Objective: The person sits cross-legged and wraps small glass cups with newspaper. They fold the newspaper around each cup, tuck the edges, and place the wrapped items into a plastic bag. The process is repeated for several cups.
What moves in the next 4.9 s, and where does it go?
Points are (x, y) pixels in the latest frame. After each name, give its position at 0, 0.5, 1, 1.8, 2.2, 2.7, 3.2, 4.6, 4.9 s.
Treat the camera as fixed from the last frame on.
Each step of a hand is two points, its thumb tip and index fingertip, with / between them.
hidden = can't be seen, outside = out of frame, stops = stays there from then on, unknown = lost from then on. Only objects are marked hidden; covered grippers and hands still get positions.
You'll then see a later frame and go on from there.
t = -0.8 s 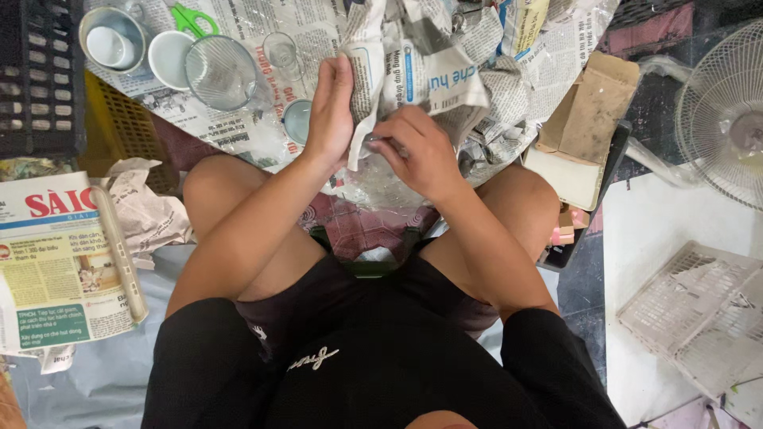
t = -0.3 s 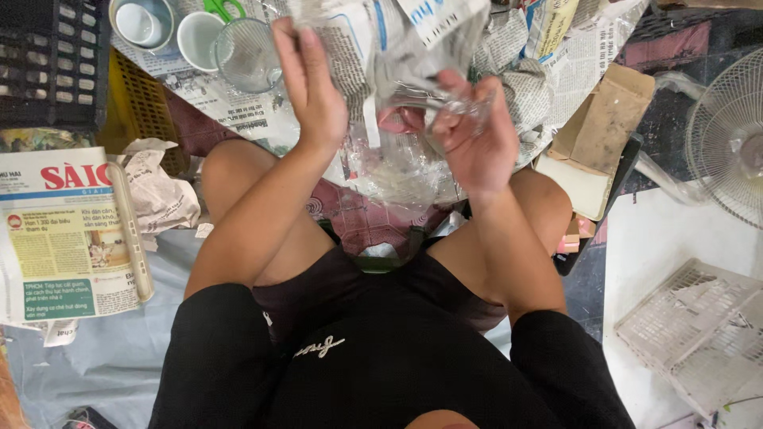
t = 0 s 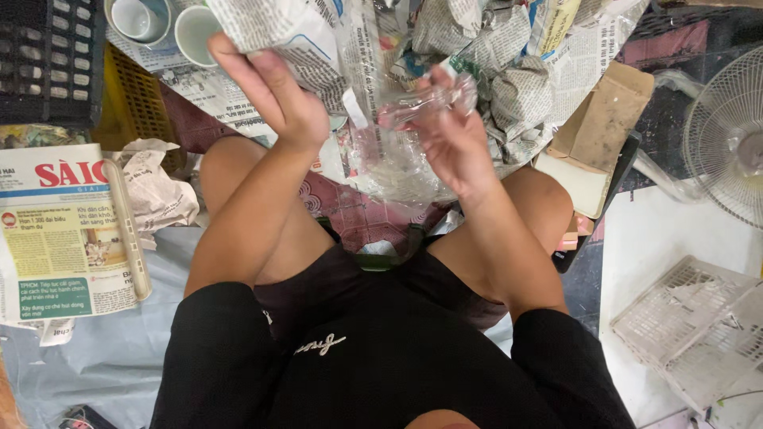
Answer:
printed newspaper sheet: (292, 36) (299, 52) (349, 46) (352, 49) (355, 50) (380, 62) (364, 171) (287, 231) (269, 284)
small clear glass cup: (429, 101) (364, 141) hidden hidden hidden (424, 137) hidden hidden hidden
left hand: (260, 57)/(256, 37) (255, 46)/(249, 26) (271, 48)/(266, 24) (286, 50)/(283, 21) (294, 51)/(296, 28) (299, 43)/(303, 33) (379, 64)/(399, 65) (207, 223)/(224, 244) (154, 295)/(172, 290)
right hand: (443, 112)/(433, 75) (358, 148)/(363, 101) (346, 132)/(352, 103) (351, 134)/(341, 112) (347, 132)/(339, 108) (426, 143)/(437, 115) (397, 128)/(406, 89) (336, 189)/(328, 186) (288, 262)/(278, 256)

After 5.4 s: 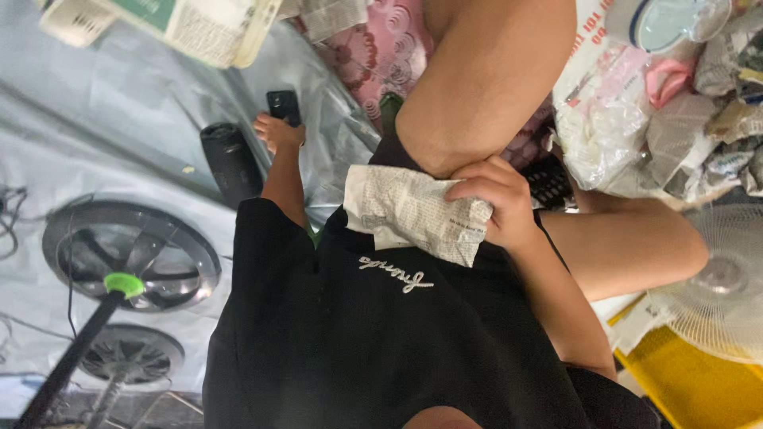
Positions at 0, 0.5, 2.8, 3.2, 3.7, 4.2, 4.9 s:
printed newspaper sheet: (417, 212) (403, 218) (410, 246) (423, 238) (659, 228) (747, 207) (736, 195)
black smartphone: (284, 111) (296, 122) hidden outside outside stops
left hand: (308, 121)/(256, 107) (319, 144)/(284, 122) unknown
right hand: (451, 210)/(453, 195) (437, 224)/(442, 203) (446, 233)/(450, 220) (460, 229)/(466, 216) (699, 225)/(722, 207) outside outside

